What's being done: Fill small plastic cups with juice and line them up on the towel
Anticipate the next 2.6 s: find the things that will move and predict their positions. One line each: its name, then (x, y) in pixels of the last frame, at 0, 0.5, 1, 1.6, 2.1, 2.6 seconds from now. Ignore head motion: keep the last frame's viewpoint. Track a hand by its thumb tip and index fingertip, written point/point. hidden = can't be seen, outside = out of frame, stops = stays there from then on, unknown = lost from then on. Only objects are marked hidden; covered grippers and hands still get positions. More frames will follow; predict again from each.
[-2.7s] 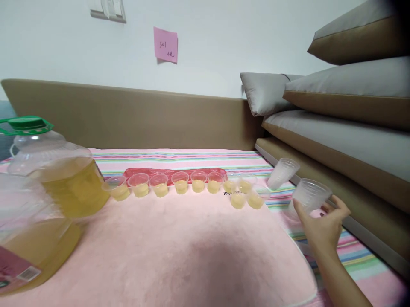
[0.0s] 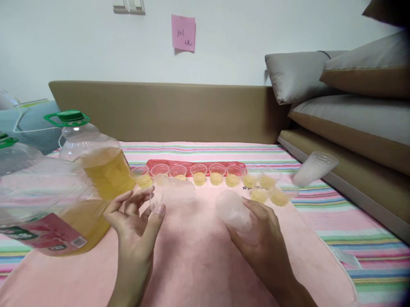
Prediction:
stack of clear plastic cups: (236, 215) (313, 194) (352, 199) (341, 201) stops
small clear plastic cup: (168, 194) (189, 219) (199, 223) stops
left hand: (162, 204)/(136, 196) (193, 222)/(176, 199) (200, 228)/(186, 202) (201, 225)/(187, 202) (174, 207)/(178, 218) (164, 207)/(172, 218)
right hand: (237, 222)/(244, 203) (290, 208)/(348, 191) (326, 199)/(389, 198) (320, 201)/(369, 202) (318, 202)/(373, 201) (325, 201)/(382, 202)

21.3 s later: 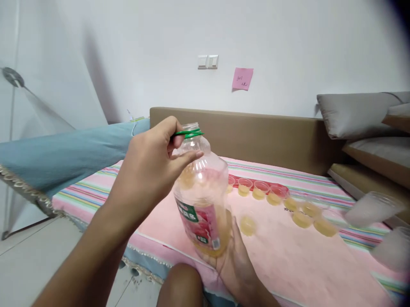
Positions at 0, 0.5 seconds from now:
large juice bottle with pink label: (202, 196) (169, 179)
left hand: (196, 154)/(175, 153) (169, 154)/(158, 156)
right hand: (233, 215)/(213, 211) (184, 198)/(184, 196)

